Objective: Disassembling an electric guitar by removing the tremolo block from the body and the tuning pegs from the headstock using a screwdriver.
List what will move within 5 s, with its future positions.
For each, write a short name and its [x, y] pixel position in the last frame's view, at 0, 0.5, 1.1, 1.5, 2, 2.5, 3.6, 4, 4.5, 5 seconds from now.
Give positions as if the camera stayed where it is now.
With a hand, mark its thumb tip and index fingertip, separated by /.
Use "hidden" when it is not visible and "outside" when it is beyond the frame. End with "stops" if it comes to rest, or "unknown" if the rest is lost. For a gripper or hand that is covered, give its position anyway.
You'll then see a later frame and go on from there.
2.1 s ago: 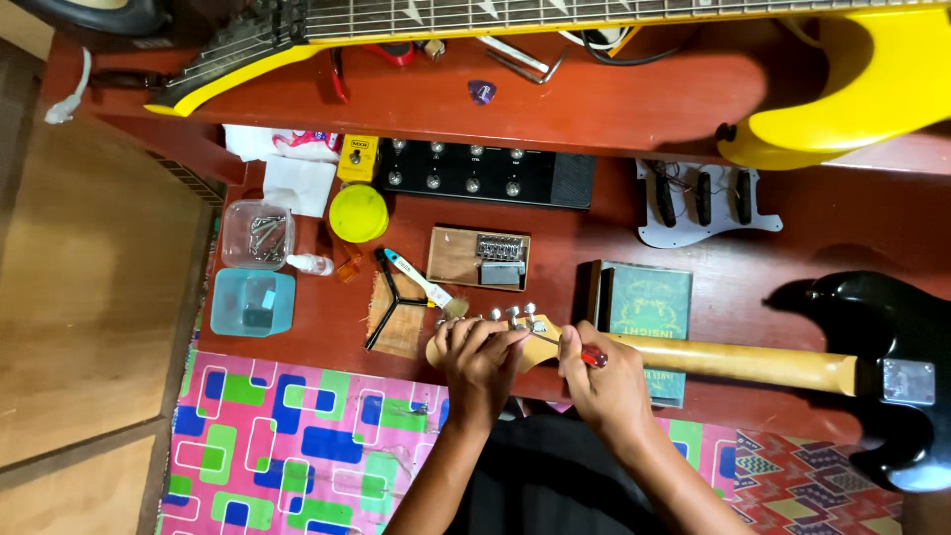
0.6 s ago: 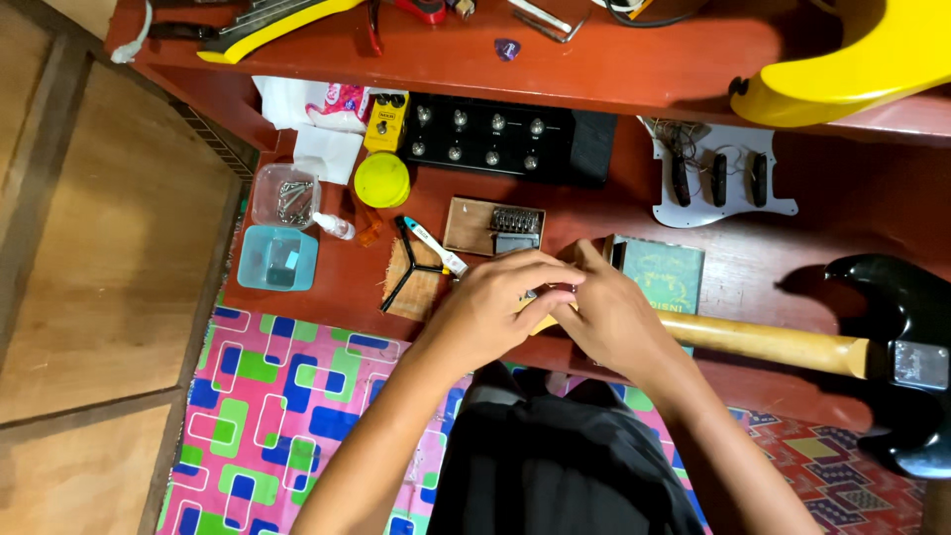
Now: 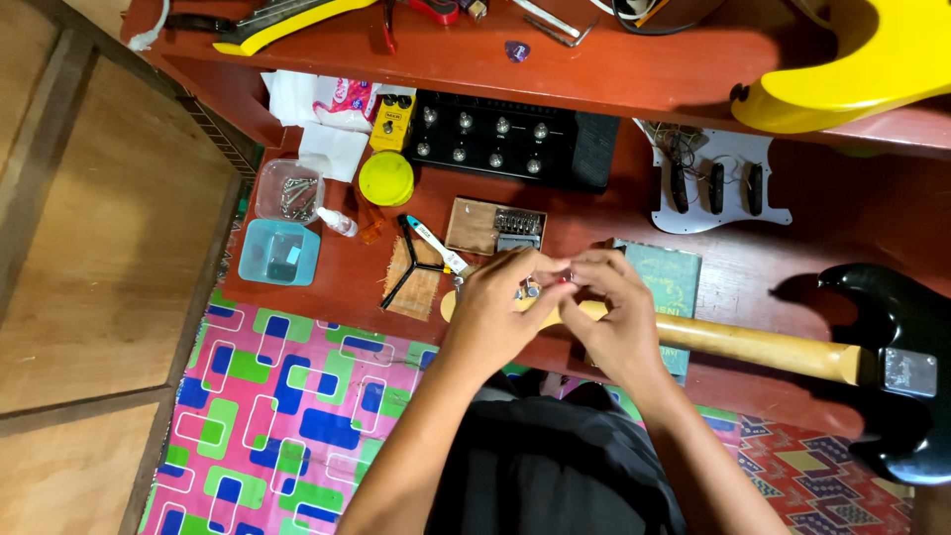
red-handled screwdriver: [565, 276] [560, 284] [574, 276] [571, 274] [582, 279] [572, 275] [582, 258] [592, 263] [540, 256] [409, 263]
left hand: [566, 289]/[573, 266] [575, 296]/[560, 277] [581, 288]/[592, 263] [578, 280]/[589, 256] [590, 289]/[593, 263] [590, 282]/[575, 265] [533, 303]/[538, 295] [539, 311]/[534, 307] [379, 280]/[374, 279] [262, 265]/[263, 264]
right hand: [565, 293]/[568, 277] [558, 301]/[555, 282] [570, 292]/[581, 254] [567, 288]/[578, 246] [565, 292]/[569, 266] [557, 289]/[559, 270] [581, 265]/[571, 238] [597, 263]/[586, 245] [548, 245]/[548, 234] [433, 254]/[439, 246]

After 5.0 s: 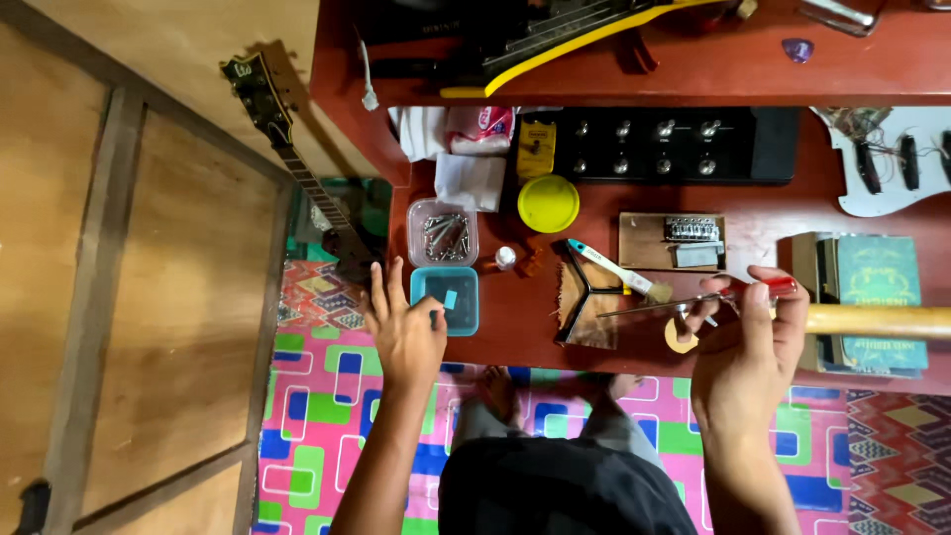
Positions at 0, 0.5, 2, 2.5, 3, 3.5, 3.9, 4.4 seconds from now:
red-handled screwdriver: [710, 299] [858, 331] [867, 292] [864, 303] [857, 296] [869, 288] stops
left hand: [437, 314]/[441, 312] [473, 301]/[475, 295] [872, 301]/[931, 266] [900, 309]/[888, 298] [914, 298]/[881, 292] [945, 300]/[930, 273] [928, 304]/[931, 277] [898, 292]/[916, 276]
right hand: [757, 287]/[753, 276] [928, 334]/[908, 326] [817, 301]/[844, 278] [828, 312]/[828, 285] [822, 306]/[827, 284] [837, 302]/[844, 288] [831, 301]/[844, 286] [833, 303]/[850, 265]

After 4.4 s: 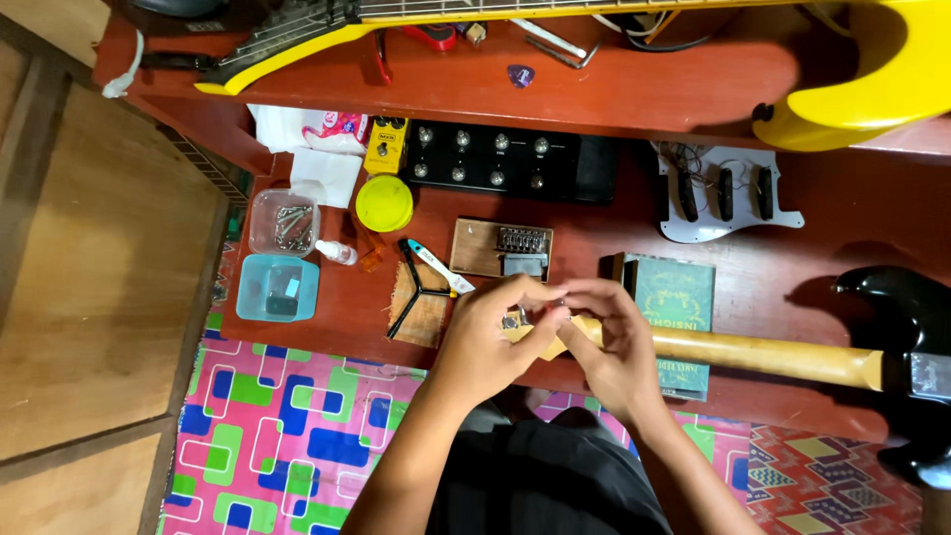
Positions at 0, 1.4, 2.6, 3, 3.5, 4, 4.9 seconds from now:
red-handled screwdriver: [557, 303] [586, 315] [388, 297] [504, 349] [579, 347] [575, 328] [551, 324]
left hand: [560, 313]/[570, 299] [528, 324]/[527, 326] [262, 296]/[264, 297] [285, 278]/[290, 277] [493, 302]/[506, 299] [497, 303]/[506, 298] [488, 298]/[494, 292]
right hand: [551, 321]/[560, 286] [581, 329]/[577, 300] [393, 302]/[428, 266] [521, 354]/[529, 345] [582, 338]/[589, 336] [574, 329]/[579, 320] [539, 322]/[546, 309]

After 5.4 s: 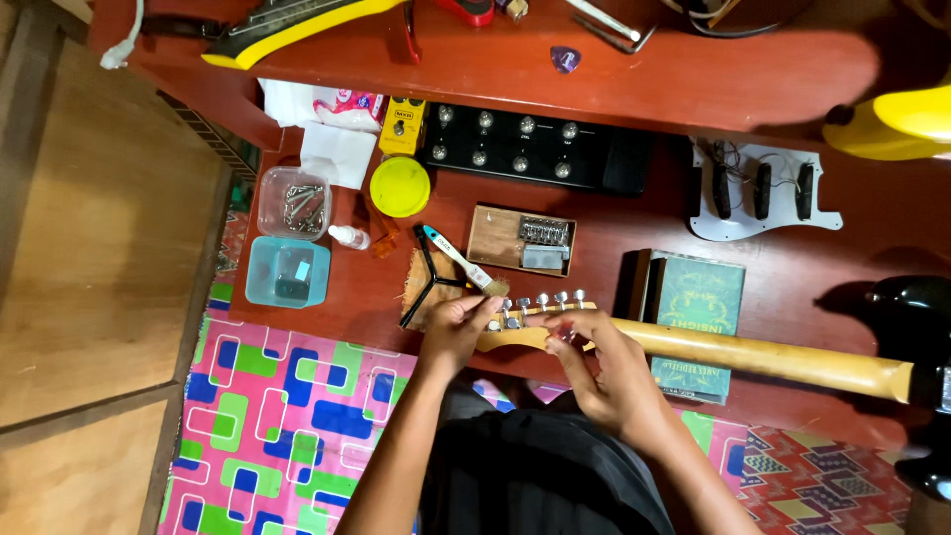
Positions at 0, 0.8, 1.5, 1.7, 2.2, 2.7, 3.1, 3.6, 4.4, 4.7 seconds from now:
red-handled screwdriver: [562, 336] [569, 316] [563, 322] [575, 307] [573, 305] [572, 317] [575, 310] [582, 314] [469, 314] [430, 317]
left hand: [499, 300]/[503, 294] [564, 326]/[578, 310] [588, 331]/[577, 314] [580, 325]/[587, 303] [581, 319]/[593, 299] [579, 322]/[582, 312] [529, 330]/[539, 311] [533, 325]/[528, 328] [275, 290]/[276, 289] [273, 286]/[275, 288]
right hand: [548, 350]/[554, 326] [566, 327]/[575, 311] [552, 331]/[551, 306] [563, 321]/[579, 281] [568, 317]/[579, 284] [557, 328]/[559, 298] [572, 317]/[578, 281] [575, 327]/[579, 279] [502, 322]/[512, 300] [442, 325]/[477, 284]

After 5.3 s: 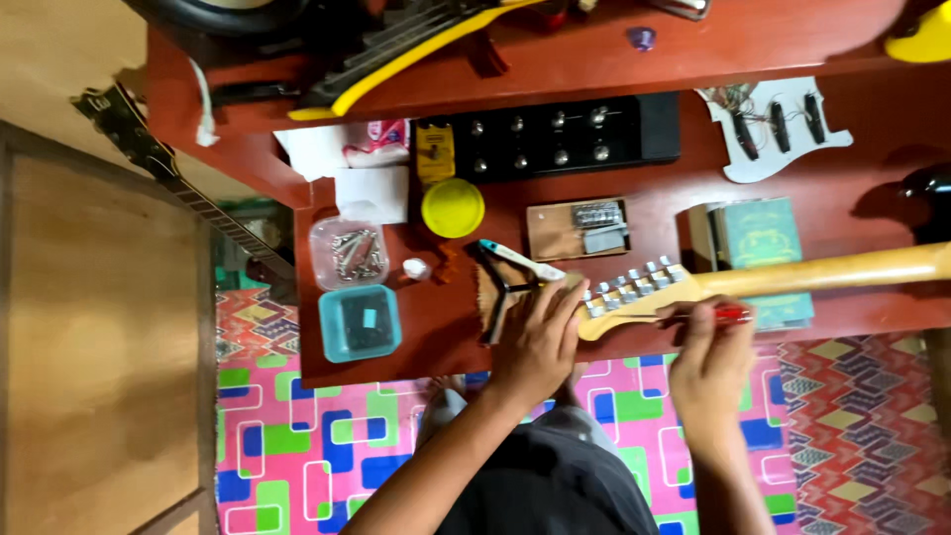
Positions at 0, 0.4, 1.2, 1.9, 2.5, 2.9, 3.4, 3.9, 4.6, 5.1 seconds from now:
red-handled screwdriver: [691, 315] [703, 306] [704, 285] [703, 293] [703, 283] [685, 277] [692, 289] [687, 289] [679, 280] [684, 281]
left hand: [573, 318]/[584, 290] [603, 298]/[610, 268] [605, 299]/[616, 264] [692, 298]/[717, 274] [729, 296]/[728, 273] [700, 284]/[703, 272] [722, 293]/[702, 285] [729, 288]/[694, 261] [723, 273]/[707, 267] [722, 285]/[684, 273]
right hand: [710, 305]/[702, 306] [699, 297]/[697, 295] [692, 282]/[694, 288] [670, 298]/[673, 297] [673, 296]/[665, 276] [668, 293]/[669, 270] [671, 309]/[667, 284] [666, 301]/[662, 285] [659, 299]/[658, 269] [669, 293]/[666, 279]

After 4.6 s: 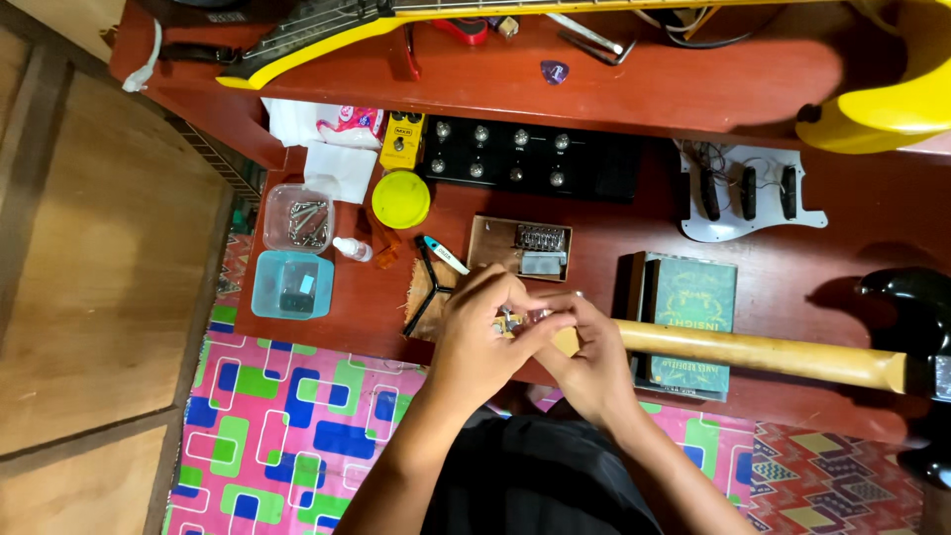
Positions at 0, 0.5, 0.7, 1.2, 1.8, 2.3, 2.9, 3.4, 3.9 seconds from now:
red-handled screwdriver: [538, 317] [541, 318] [557, 311] [579, 338] [565, 327] [448, 348] [530, 364] [557, 363] [556, 359]
left hand: [565, 319]/[549, 309] [562, 331]/[532, 310] [510, 325]/[523, 302] [520, 332]/[514, 333] [349, 326]/[354, 324] [272, 298]/[275, 297] [458, 347]/[462, 289] [486, 347]/[494, 297] [485, 348]/[513, 320]
right hand: [530, 332]/[534, 302] [537, 328]/[533, 313] [545, 319]/[554, 270] [576, 354]/[562, 348] [567, 338]/[557, 315] [445, 374]/[455, 330] [526, 364]/[540, 353] [550, 358]/[555, 355] [545, 353]/[553, 349]

